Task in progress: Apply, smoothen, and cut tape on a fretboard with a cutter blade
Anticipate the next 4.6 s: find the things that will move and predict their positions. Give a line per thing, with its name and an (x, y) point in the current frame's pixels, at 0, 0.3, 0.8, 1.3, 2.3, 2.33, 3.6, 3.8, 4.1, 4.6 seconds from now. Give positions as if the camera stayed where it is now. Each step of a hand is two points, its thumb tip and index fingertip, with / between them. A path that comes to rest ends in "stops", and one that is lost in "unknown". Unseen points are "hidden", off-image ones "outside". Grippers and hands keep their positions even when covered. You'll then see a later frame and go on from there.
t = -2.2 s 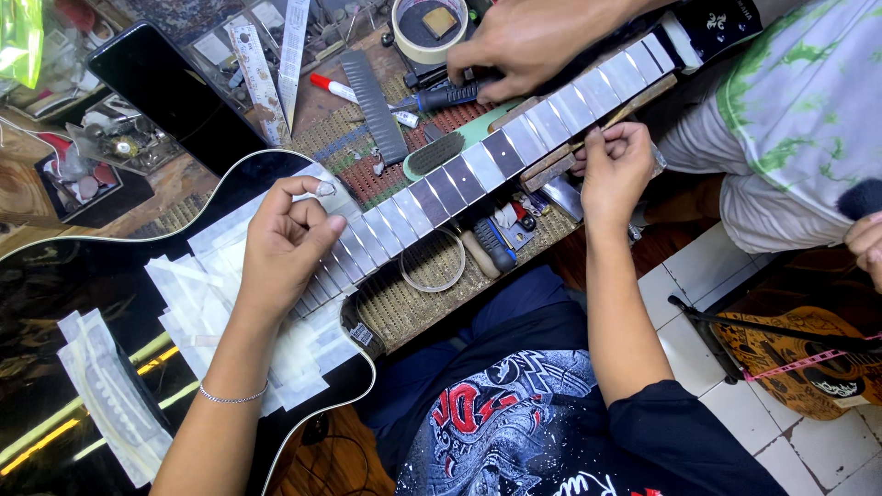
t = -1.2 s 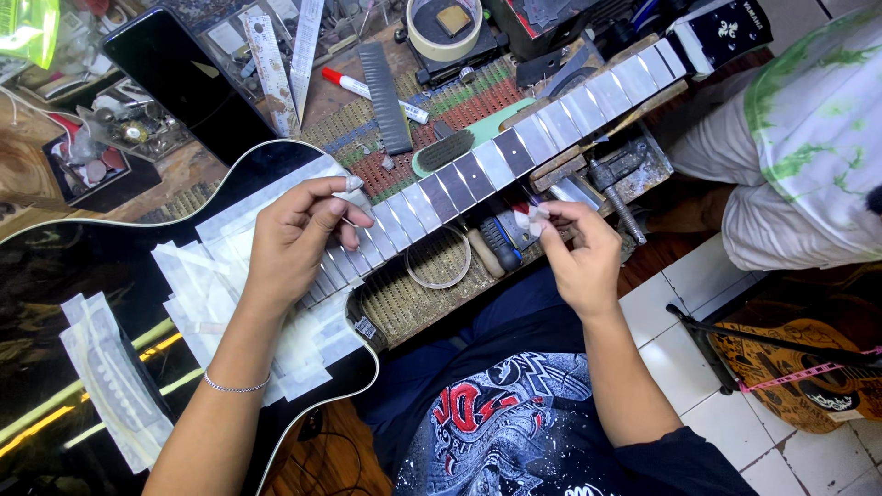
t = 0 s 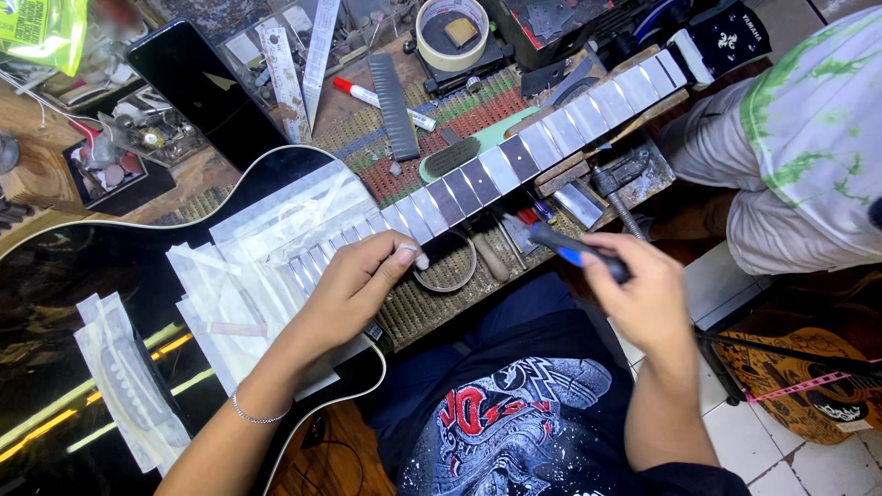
file with black and blue handle: (568, 249) (804, 244) (797, 226) (782, 213) (579, 291) (572, 294) (544, 238) stops
small wad of white masking tape: (420, 259) (413, 272) hidden hidden hidden hidden hidden hidden hidden (463, 309)
left hand: (408, 252)/(426, 258) (408, 259)/(435, 241) (409, 264)/(428, 272) (420, 271)/(424, 285) (421, 264)/(446, 266) (419, 264)/(446, 262) (428, 274)/(451, 273) (425, 270)/(451, 268) (442, 298)/(468, 251) (465, 320)/(474, 273)
right hand: (591, 258)/(583, 242) (854, 259)/(823, 243) (789, 248)/(809, 192) (766, 240)/(784, 189) (533, 306)/(551, 293) (527, 311)/(544, 298) outside/(868, 258) (862, 274)/(866, 243) (468, 315)/(464, 276) (456, 309)/(451, 305)

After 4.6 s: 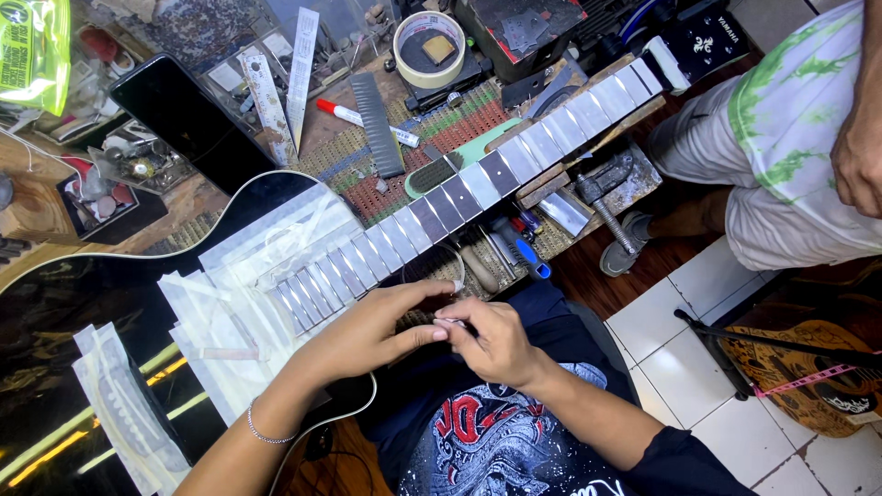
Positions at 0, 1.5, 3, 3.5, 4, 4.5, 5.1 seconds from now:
file with black and blue handle: (522, 249) (700, 319) (752, 300) (754, 284) hidden hidden hidden
file with black and blue handle: hidden hidden hidden hidden (679, 231) (526, 322) (502, 248)
left hand: (448, 335)/(457, 287) (421, 334)/(426, 300) (424, 335)/(430, 302) (438, 337)/(440, 307) (442, 340)/(442, 310) (436, 328)/(450, 313) (396, 283)/(369, 210)
right hand: (441, 323)/(436, 318) (683, 338)/(674, 321) (711, 297)/(727, 283) (731, 282)/(743, 271) (726, 239)/(652, 209) (514, 337)/(524, 342) (489, 254)/(512, 245)

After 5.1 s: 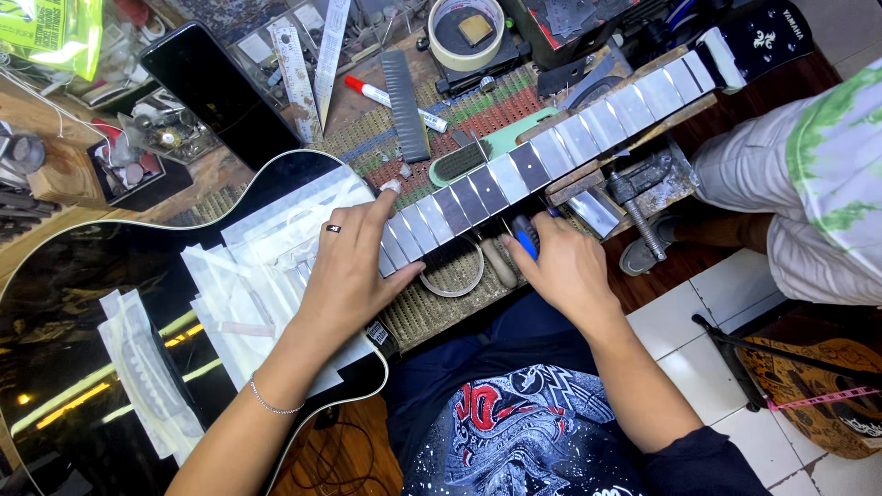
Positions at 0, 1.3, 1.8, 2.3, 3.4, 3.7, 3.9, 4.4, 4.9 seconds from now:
small wad of white masking tape: hidden (535, 274) hidden hidden (480, 259) (478, 273) (476, 282) (483, 279) hidden
left hand: (414, 267)/(392, 190) (380, 293)/(360, 192) (396, 285)/(368, 195) (397, 288)/(368, 193) (357, 226)/(369, 198) (355, 225)/(367, 201) (347, 219)/(356, 196) (339, 211)/(347, 189) (338, 211)/(346, 189)
right hand: (511, 243)/(535, 236) (520, 263)/(516, 262) (506, 272)/(490, 255) (489, 265)/(488, 257) (471, 263)/(472, 254) (475, 280)/(482, 290) (469, 284)/(463, 272) (471, 282)/(479, 273) (462, 295)/(454, 280)

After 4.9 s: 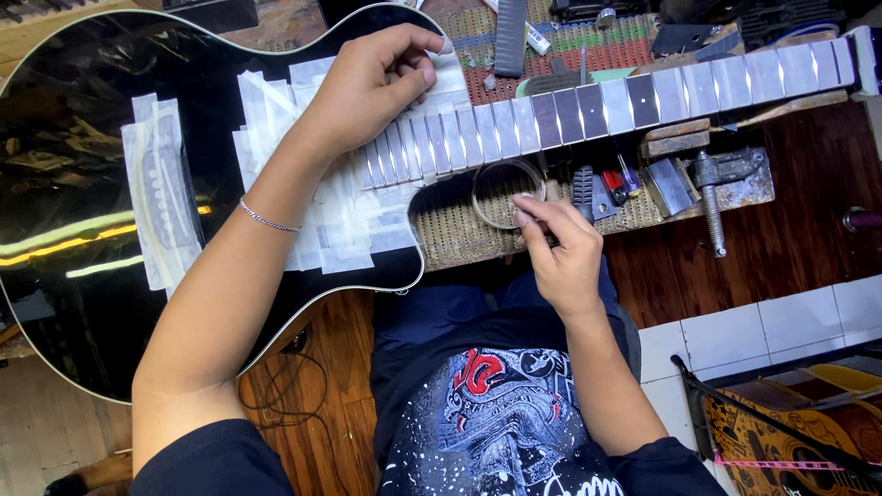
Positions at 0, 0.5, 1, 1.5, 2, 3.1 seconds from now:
left hand: (428, 75)/(445, 52) (436, 183)/(474, 77) (423, 157)/(468, 77) (442, 188)/(454, 69) (461, 182)/(467, 72) (411, 90)/(441, 35)
right hand: (522, 216)/(519, 197) (526, 201)/(522, 178) (541, 194)/(548, 161) (535, 193)/(548, 170) (603, 248)/(593, 235) (576, 256)/(569, 250)

